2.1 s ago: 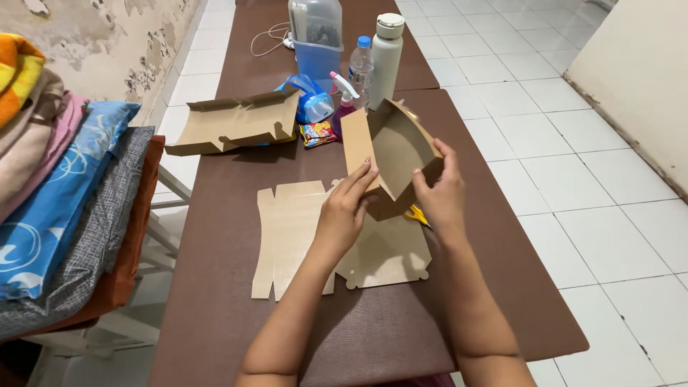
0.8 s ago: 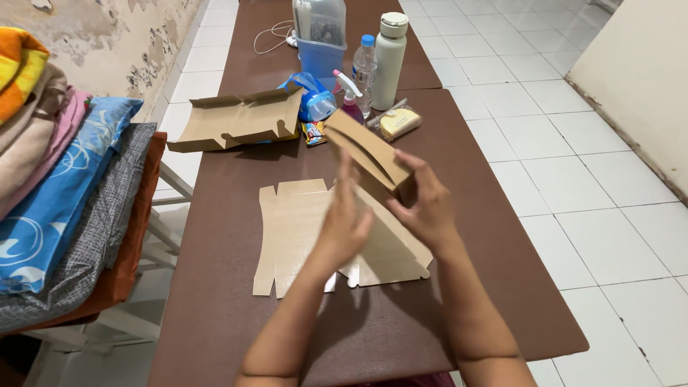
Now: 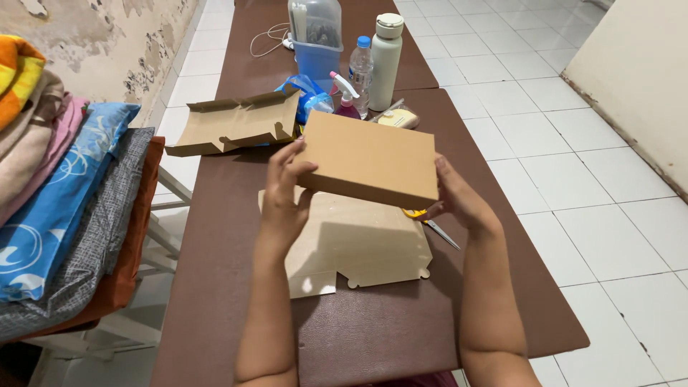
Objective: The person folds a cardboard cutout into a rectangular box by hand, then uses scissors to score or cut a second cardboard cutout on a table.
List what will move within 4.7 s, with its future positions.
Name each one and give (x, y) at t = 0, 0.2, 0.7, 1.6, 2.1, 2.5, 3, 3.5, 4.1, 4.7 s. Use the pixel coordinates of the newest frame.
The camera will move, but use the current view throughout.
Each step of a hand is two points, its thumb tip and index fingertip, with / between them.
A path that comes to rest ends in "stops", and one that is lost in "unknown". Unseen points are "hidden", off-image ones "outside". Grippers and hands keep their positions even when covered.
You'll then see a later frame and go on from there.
brown cardboard box: (369, 157) (394, 153) (465, 123) (430, 88) stops
creased cardboard box cutout: (237, 124) (237, 124) (237, 124) (237, 124) (237, 124) (237, 124) (237, 124) (230, 124) (308, 157) (340, 182)
left hand: (313, 187)/(313, 164) (346, 191)/(334, 153) (346, 197)/(329, 171) (348, 199)/(331, 178) (346, 198)/(330, 176) (306, 188)/(307, 187) (298, 184)/(299, 187) (297, 183)/(301, 186) (351, 201)/(345, 203) outside/(466, 385)
right hand: (443, 156)/(424, 155) (448, 162)/(443, 142) (473, 150)/(493, 159) (439, 108)/(442, 108) (364, 194)/(368, 192) (336, 185)/(337, 171) (291, 146)/(279, 123) (278, 137)/(273, 134) (379, 164)/(369, 149) (413, 195)/(421, 176)

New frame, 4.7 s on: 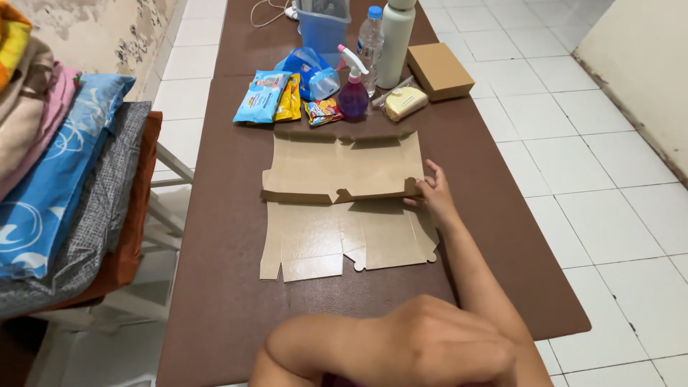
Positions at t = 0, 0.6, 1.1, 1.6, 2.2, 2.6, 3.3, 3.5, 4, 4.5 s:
creased cardboard box cutout: (344, 167) (344, 164) (355, 145) (353, 154) (354, 162) (336, 139) (327, 135) (350, 151) (370, 160) (369, 156)
left hand: (488, 376)/(476, 373) outside/(478, 326) (387, 206)/(372, 174) (378, 175)/(376, 164) (377, 170)/(373, 161) (332, 140)/(326, 129) (333, 145)/(330, 132) (348, 147)/(347, 139) (375, 164)/(376, 156) (378, 167)/(381, 160)
right hand: (418, 182)/(426, 162) (415, 183)/(406, 180) (430, 143)/(421, 135) (417, 139)/(420, 114) (403, 155)/(418, 123) (374, 194)/(385, 146) (379, 177)/(378, 138) (394, 170)/(393, 144) (397, 181)/(404, 178) (391, 169)/(404, 165)

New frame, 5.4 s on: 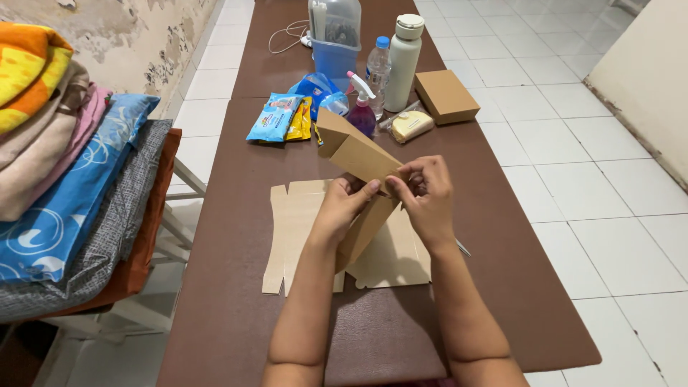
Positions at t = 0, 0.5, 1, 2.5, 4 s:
creased cardboard box cutout: (363, 174) (368, 177) (343, 175) (341, 220) (402, 186)
left hand: (375, 184)/(378, 175) (379, 182)/(374, 166) (363, 216)/(373, 186) (369, 183)/(365, 190) (409, 211)/(402, 189)
right hand: (391, 178)/(403, 172) (391, 177)/(393, 171) (401, 181)/(403, 149) (398, 192)/(386, 188) (466, 147)/(468, 139)

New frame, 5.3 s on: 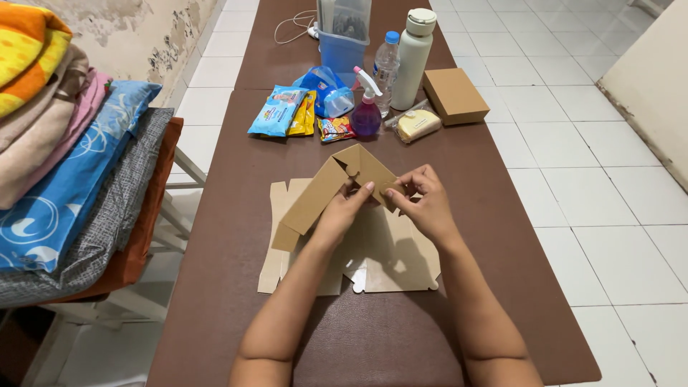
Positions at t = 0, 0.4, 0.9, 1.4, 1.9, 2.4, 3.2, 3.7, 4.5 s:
creased cardboard box cutout: (339, 183) (337, 180) (336, 181) (327, 175) (342, 168) (337, 181) (337, 181) (342, 183) (362, 184)
left hand: (368, 185)/(371, 180) (373, 185)/(381, 189) (368, 183)/(374, 182) (362, 184)/(362, 171) (359, 207)/(369, 206) (365, 196)/(369, 192) (367, 193)/(370, 196) (373, 199)/(371, 190) (386, 228)/(390, 208)
right hand: (388, 191)/(396, 188) (386, 187)/(399, 189) (386, 186)/(397, 182) (381, 193)/(386, 177) (383, 188)/(381, 178) (386, 195)/(379, 189) (390, 197)/(379, 189) (391, 196)/(398, 183) (391, 197)/(406, 160)

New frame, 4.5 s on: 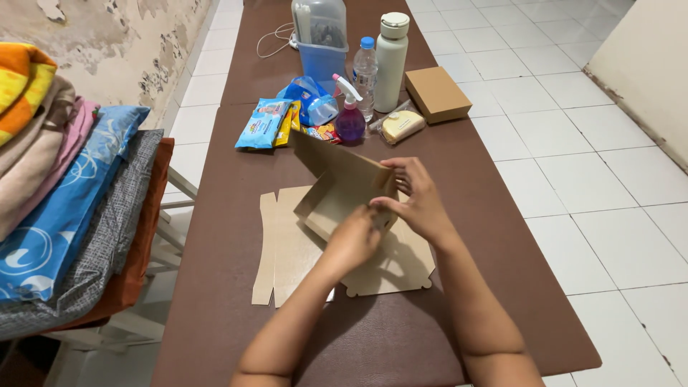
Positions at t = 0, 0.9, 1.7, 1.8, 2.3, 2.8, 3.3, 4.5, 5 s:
creased cardboard box cutout: (344, 191) (315, 214) (330, 221) (332, 220) (333, 219) (317, 214) (312, 214) (304, 199) (313, 191)
left hand: (373, 232)/(376, 213) (358, 191)/(353, 181) (367, 198)/(362, 193) (368, 198)/(364, 194) (368, 200)/(365, 194) (355, 193)/(354, 186) (351, 190)/(347, 182) (321, 178)/(328, 189) (372, 223)/(359, 196)
right hand: (372, 203)/(384, 164) (381, 180)/(379, 178) (378, 188)/(375, 183) (377, 188)/(375, 181) (378, 186)/(376, 180) (373, 196)/(368, 183) (360, 198)/(356, 187) (365, 209)/(366, 171) (373, 200)/(382, 185)

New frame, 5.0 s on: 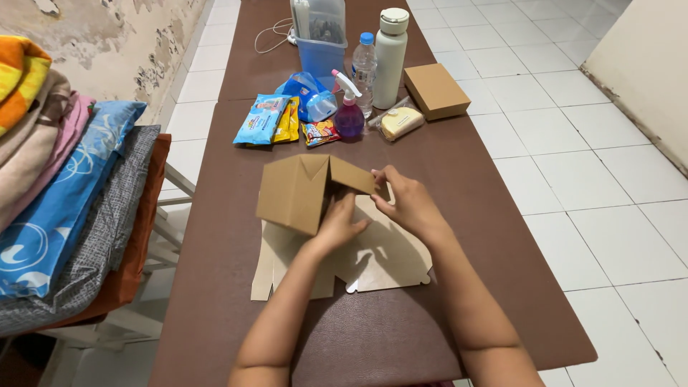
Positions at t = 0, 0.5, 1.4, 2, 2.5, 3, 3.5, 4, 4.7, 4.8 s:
creased cardboard box cutout: (312, 188) (312, 169) (307, 175) (305, 181) (307, 180) (306, 179) (303, 180) (301, 191) (342, 195) (361, 196)
left hand: (371, 221)/(358, 193) (362, 193)/(360, 189) (356, 191)/(362, 186) (354, 192)/(361, 189) (355, 191)/(363, 193) (360, 191)/(366, 188) (357, 196)/(363, 193) (355, 192)/(358, 189) (339, 186)/(333, 164) (332, 190)/(319, 170)
right hand: (373, 197)/(381, 182) (379, 183)/(381, 178) (369, 188)/(371, 184) (368, 191)/(370, 187) (369, 191)/(369, 186) (372, 188)/(372, 183) (368, 193)/(369, 193) (360, 191)/(361, 186) (393, 181)/(388, 165) (413, 173)/(406, 162)

